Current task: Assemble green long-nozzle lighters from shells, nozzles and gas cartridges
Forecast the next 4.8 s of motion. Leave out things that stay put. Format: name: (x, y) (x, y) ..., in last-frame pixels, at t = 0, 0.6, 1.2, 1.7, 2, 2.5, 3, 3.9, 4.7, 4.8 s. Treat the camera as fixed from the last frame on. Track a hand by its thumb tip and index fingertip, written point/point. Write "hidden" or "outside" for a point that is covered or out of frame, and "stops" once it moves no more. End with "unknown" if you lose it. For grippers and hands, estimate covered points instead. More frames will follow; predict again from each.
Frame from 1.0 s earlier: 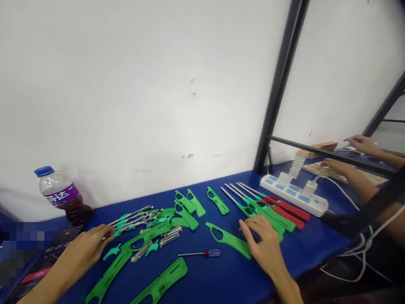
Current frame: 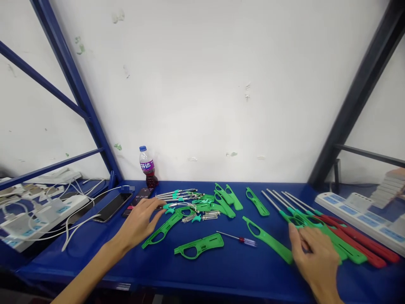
metal nozzle with teal collar and wires: (168, 207) (171, 234) (173, 234) (172, 237) (171, 234) (169, 234) (170, 233) stops
left hand: (166, 214)/(166, 203) (168, 244)/(172, 233) (167, 251)/(174, 239) (168, 253)/(172, 247) (167, 248)/(172, 246) (171, 252)/(177, 244) (170, 250)/(179, 242) (169, 246)/(181, 242) (160, 254)/(179, 246) (161, 252)/(179, 245)
right hand: (288, 226)/(303, 252) (208, 249)/(210, 226) (203, 247)/(200, 240) (199, 250)/(199, 246) (201, 251)/(201, 248) (203, 247)/(202, 246) (204, 243)/(203, 246) stops

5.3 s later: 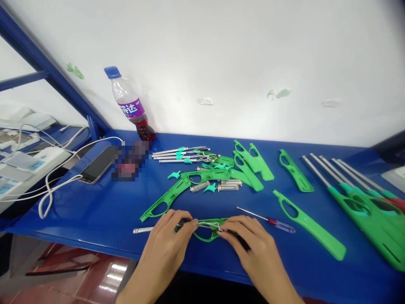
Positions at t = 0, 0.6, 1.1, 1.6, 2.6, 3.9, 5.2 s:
teal plastic trigger: (210, 187) (210, 187) (210, 187) (211, 189) (209, 228) stops
left hand: (188, 224)/(198, 221) (190, 225)/(195, 223) (195, 220)/(200, 217) (211, 194)/(206, 182) (193, 226)/(203, 223) (197, 227)/(205, 228) (195, 226)/(204, 227)

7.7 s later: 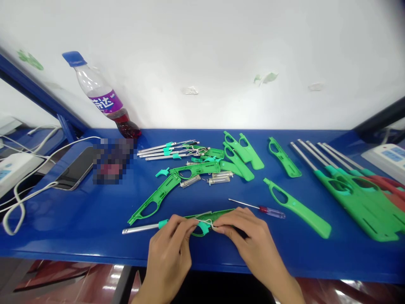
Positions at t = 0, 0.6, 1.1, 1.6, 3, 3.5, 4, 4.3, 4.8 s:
left hand: (187, 224)/(199, 222) (188, 224)/(198, 222) (188, 225)/(198, 223) (188, 225)/(199, 225) (185, 224)/(199, 219) (186, 222)/(199, 218) (185, 221)/(199, 215) (186, 222)/(200, 216) (184, 223)/(200, 212)

